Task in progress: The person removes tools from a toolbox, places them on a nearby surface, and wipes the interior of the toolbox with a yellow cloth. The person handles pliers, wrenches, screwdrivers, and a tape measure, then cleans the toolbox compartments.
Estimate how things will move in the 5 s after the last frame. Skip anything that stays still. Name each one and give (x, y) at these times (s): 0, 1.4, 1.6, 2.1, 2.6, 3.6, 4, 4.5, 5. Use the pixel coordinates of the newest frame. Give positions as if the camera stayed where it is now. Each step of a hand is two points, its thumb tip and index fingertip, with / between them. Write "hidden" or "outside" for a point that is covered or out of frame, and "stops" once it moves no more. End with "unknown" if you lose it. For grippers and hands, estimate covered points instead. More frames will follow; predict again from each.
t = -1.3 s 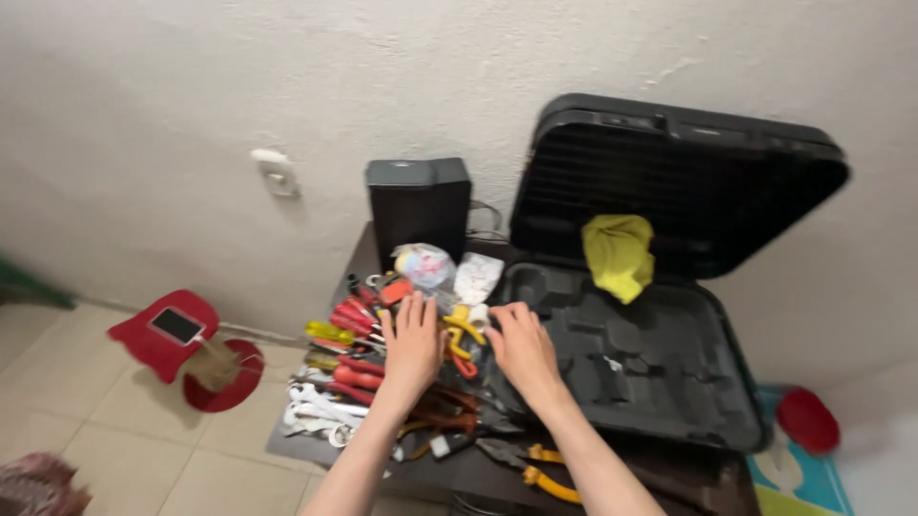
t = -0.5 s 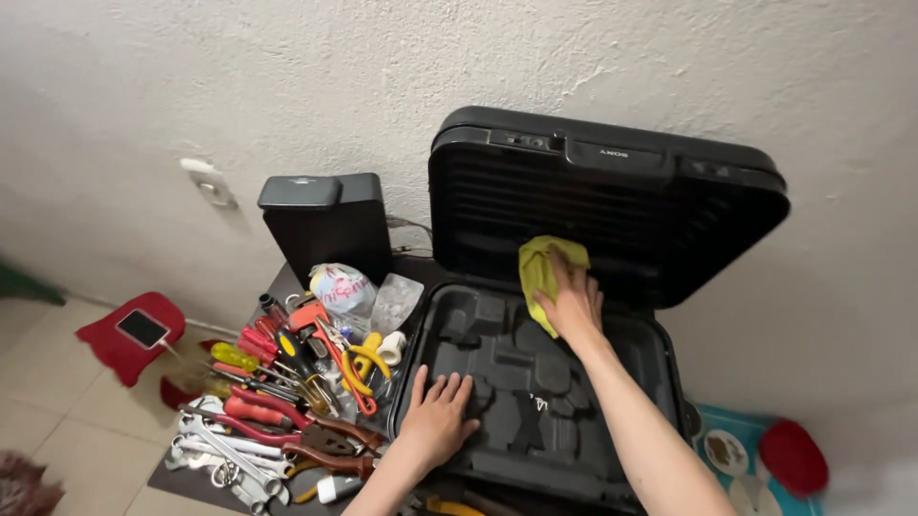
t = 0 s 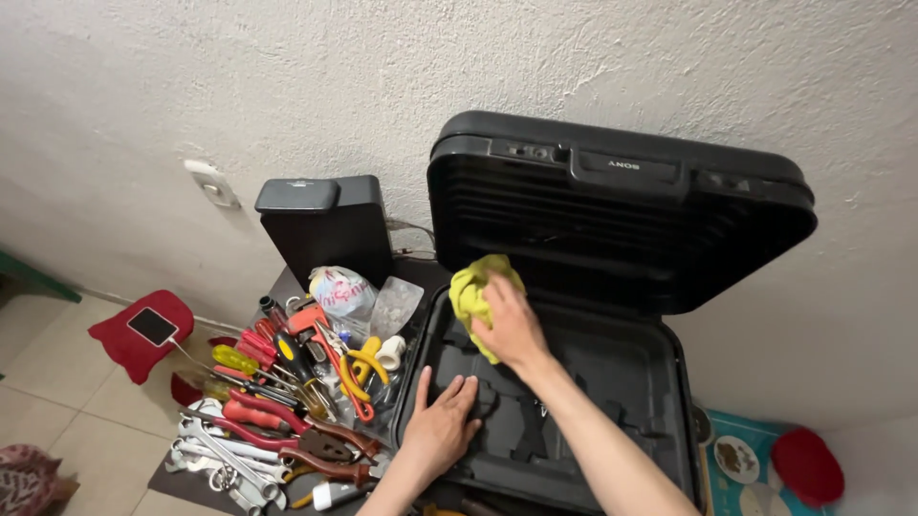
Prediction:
yellow cloth: (479, 294) (481, 312) (500, 291) (487, 304) (506, 328) (482, 364) (526, 380) (484, 372) (472, 397)
left hand: (477, 420)/(473, 379) (482, 412)/(475, 369) (484, 415)/(477, 372) (490, 421)/(463, 377) (488, 421)/(463, 376) (457, 415)/(445, 394) (454, 415)/(447, 408) (498, 397)/(470, 348) (462, 408)/(456, 405)
right hand: (476, 316)/(482, 298) (486, 282)/(477, 289) (492, 269)/(508, 262) (452, 323)/(451, 320) (508, 315)/(528, 292) (462, 379)/(454, 359) (527, 334)/(520, 334) (530, 348)/(518, 337) (530, 374)/(529, 355)

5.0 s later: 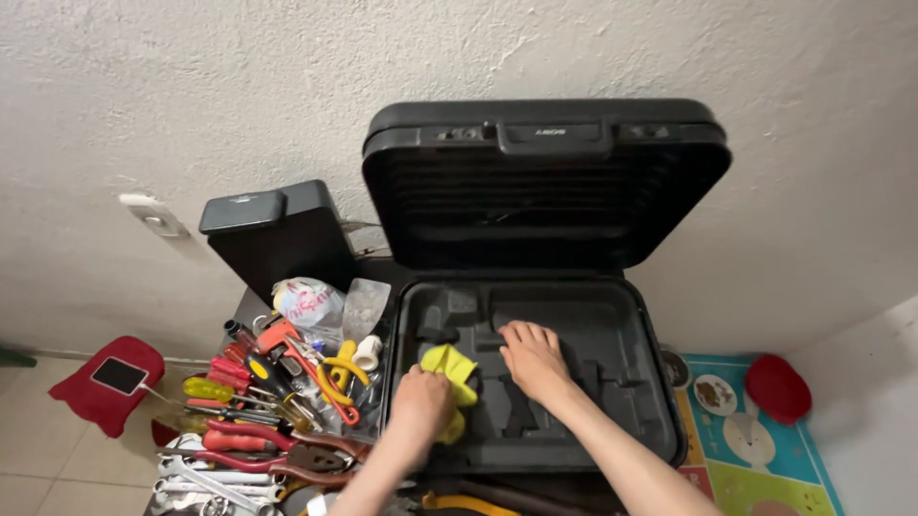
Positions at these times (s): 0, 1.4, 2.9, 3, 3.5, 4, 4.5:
yellow cloth: (452, 381) (502, 299) (458, 269) (440, 275) (501, 286) (581, 295) (630, 278)
left hand: (444, 393)/(438, 392) (486, 291)/(481, 275) (490, 350)/(473, 298) (487, 346)/(471, 301) (476, 337)/(470, 301) (575, 301)/(558, 274) (633, 299)/(638, 289)
right hand: (503, 348)/(499, 330) (505, 371)/(518, 318) (465, 272)/(458, 261) (437, 289)/(419, 274) (514, 295)/(498, 278) (572, 309)/(599, 275) (665, 351)/(663, 328)

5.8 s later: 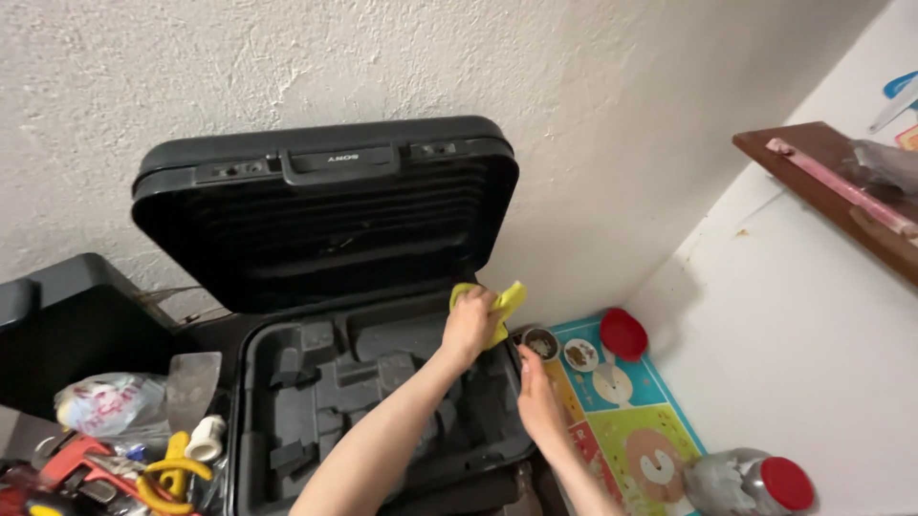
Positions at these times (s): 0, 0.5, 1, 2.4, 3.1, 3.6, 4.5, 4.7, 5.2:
yellow cloth: (492, 308) (495, 351) (402, 316) (447, 333) (409, 333) (465, 347) (427, 361) (439, 370) (472, 410)
left hand: (495, 312)/(491, 308) (506, 377)/(513, 370) (397, 310)/(381, 307) (326, 367)/(334, 336) (378, 370)/(331, 334) (389, 406)/(325, 338) (416, 402)/(375, 368) stops
right hand: (525, 366)/(520, 348) (538, 383)/(542, 339) (515, 379)/(487, 346) (453, 338)/(455, 328) (415, 325)/(415, 322) (468, 348)/(468, 347) (425, 354)/(408, 343) (465, 369)/(429, 358) (482, 416)/(463, 412)

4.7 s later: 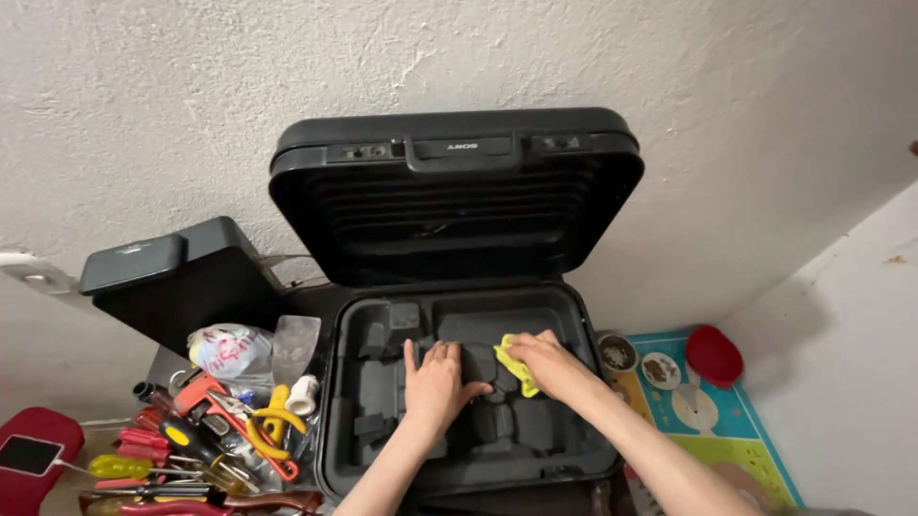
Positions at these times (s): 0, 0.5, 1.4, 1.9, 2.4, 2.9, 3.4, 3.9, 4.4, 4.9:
yellow cloth: (516, 364) (552, 412) (526, 381) (422, 393) (443, 417) (440, 382) (531, 398) (466, 399) (480, 426) (475, 421)
left hand: (491, 389)/(453, 352) (491, 388)/(453, 356) (480, 394)/(454, 351) (402, 418)/(397, 390) (413, 422)/(392, 396) (410, 421)/(388, 390) (434, 424)/(450, 406) (419, 440)/(450, 436) (412, 441)/(448, 428) (408, 448)/(450, 430)
right hand: (543, 367)/(507, 350) (563, 419)/(542, 412) (523, 383)/(518, 361) (407, 427)/(410, 384) (450, 428)/(457, 429) (441, 394)/(448, 384) (532, 378)/(539, 362) (461, 422)/(453, 404) (491, 430)/(491, 424) (481, 433)/(469, 416)

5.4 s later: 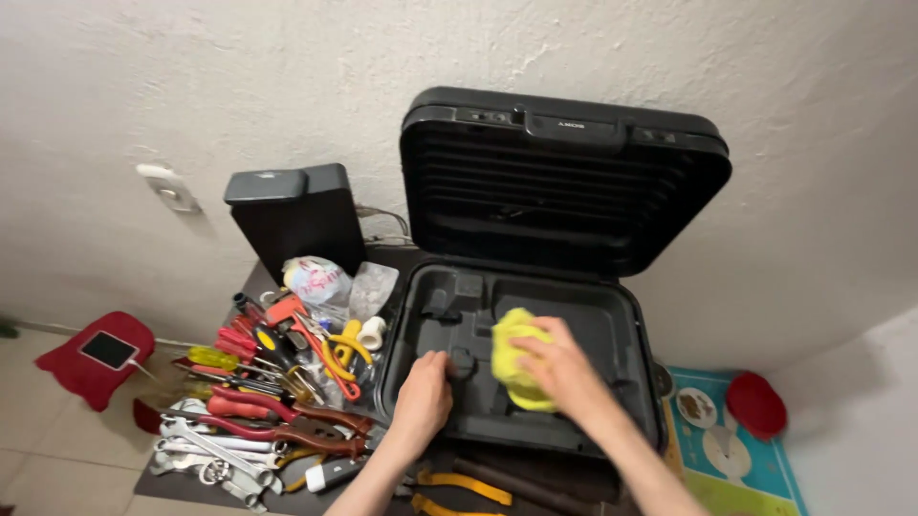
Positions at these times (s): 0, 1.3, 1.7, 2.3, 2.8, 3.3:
yellow cloth: (521, 358) (501, 366) (466, 353) (476, 371) (507, 340) (564, 379)
left hand: (438, 388)/(451, 375) (419, 385)/(422, 391) (423, 382)/(426, 377) (394, 387)/(397, 381) (395, 404)/(405, 384) (560, 409)/(575, 366)
right hand: (520, 359)/(510, 347) (506, 377)/(482, 373) (486, 372)/(468, 348) (417, 392)/(409, 382) (525, 336)/(494, 329) (599, 383)/(577, 370)

